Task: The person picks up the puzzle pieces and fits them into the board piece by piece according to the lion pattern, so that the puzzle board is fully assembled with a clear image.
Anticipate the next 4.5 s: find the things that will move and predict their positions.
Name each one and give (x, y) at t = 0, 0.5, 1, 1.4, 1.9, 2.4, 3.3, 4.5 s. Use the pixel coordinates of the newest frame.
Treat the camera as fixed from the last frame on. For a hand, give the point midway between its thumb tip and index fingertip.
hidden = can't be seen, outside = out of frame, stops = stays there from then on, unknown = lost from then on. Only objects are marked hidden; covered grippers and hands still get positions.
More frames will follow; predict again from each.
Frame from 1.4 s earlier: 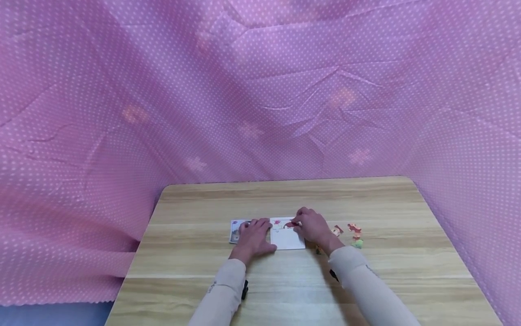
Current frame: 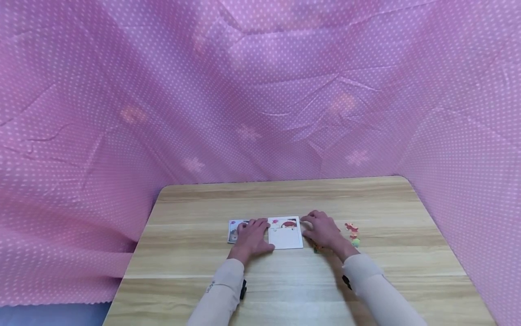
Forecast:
green puzzle piece with lion tail: (307, 230) (307, 230) (321, 245) (321, 246) (318, 244) (308, 240) (295, 245) (281, 244)
left hand: (269, 234) (269, 239) (275, 249) (275, 249) (274, 247) (272, 244) (277, 251) (273, 247)
right hand: (298, 226) (307, 234) (317, 244) (319, 244) (316, 242) (306, 236) (294, 242) (279, 240)

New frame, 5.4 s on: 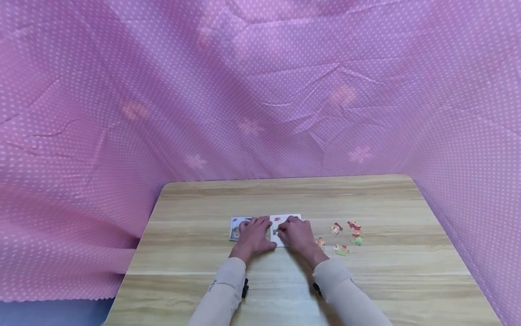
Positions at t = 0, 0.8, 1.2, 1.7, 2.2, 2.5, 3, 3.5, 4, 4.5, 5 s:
right hand: (274, 229) (272, 226) (283, 221) (302, 221) (317, 224) (323, 225) (329, 226) stops

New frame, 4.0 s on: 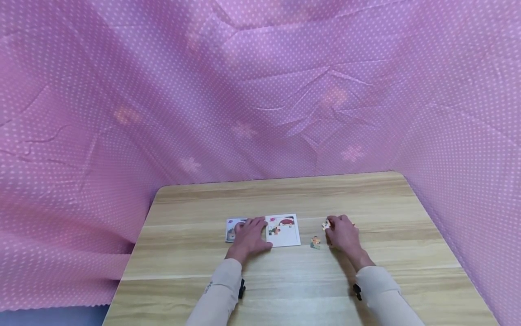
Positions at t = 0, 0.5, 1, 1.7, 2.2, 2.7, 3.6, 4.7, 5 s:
red and orange puzzle piece: (350, 224) (350, 224) (350, 224) (350, 224) (351, 225) (350, 224) (336, 221) (312, 226) (305, 226)
right hand: (324, 223) (323, 222) (325, 224) (343, 226) (347, 226) (348, 226) (336, 219) (311, 224) (303, 226)

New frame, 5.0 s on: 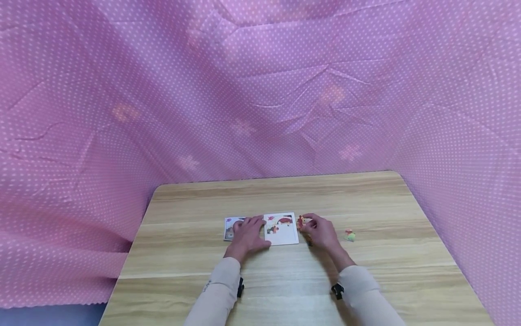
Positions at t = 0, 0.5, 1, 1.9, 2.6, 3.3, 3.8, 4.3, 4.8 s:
red and orange puzzle piece: (301, 222) (289, 221) (283, 222) (279, 226) stops
right hand: (299, 222) (288, 221) (282, 221) (276, 224) (275, 224) (278, 225) (293, 225) (308, 224) (316, 219)

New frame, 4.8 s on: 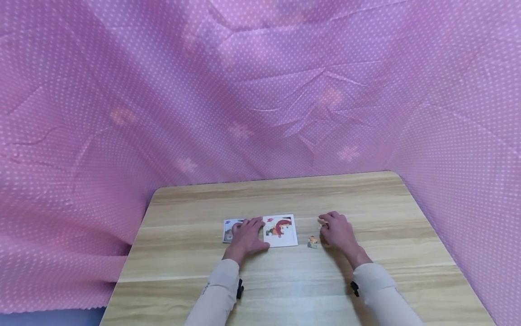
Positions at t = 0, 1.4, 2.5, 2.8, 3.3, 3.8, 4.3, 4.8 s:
puzzle piece with lion face: (324, 225) (323, 225) (305, 223) (296, 222) (286, 224) (287, 231) stops
right hand: (318, 222) (321, 225) (303, 220) (294, 220) (286, 222) (287, 227) stops

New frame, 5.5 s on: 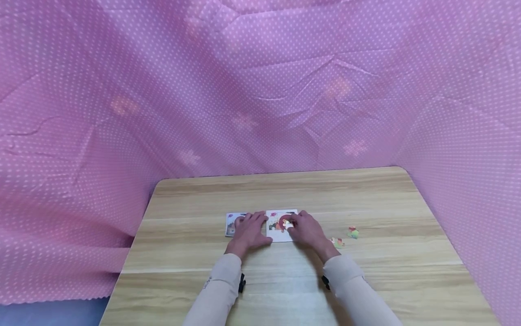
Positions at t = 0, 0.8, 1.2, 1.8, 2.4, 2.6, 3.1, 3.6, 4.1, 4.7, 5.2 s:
right hand: (285, 224) (286, 223) (284, 221) (282, 219) (282, 219) (281, 218) (283, 220) (292, 223) (305, 231) (311, 236) (309, 237)

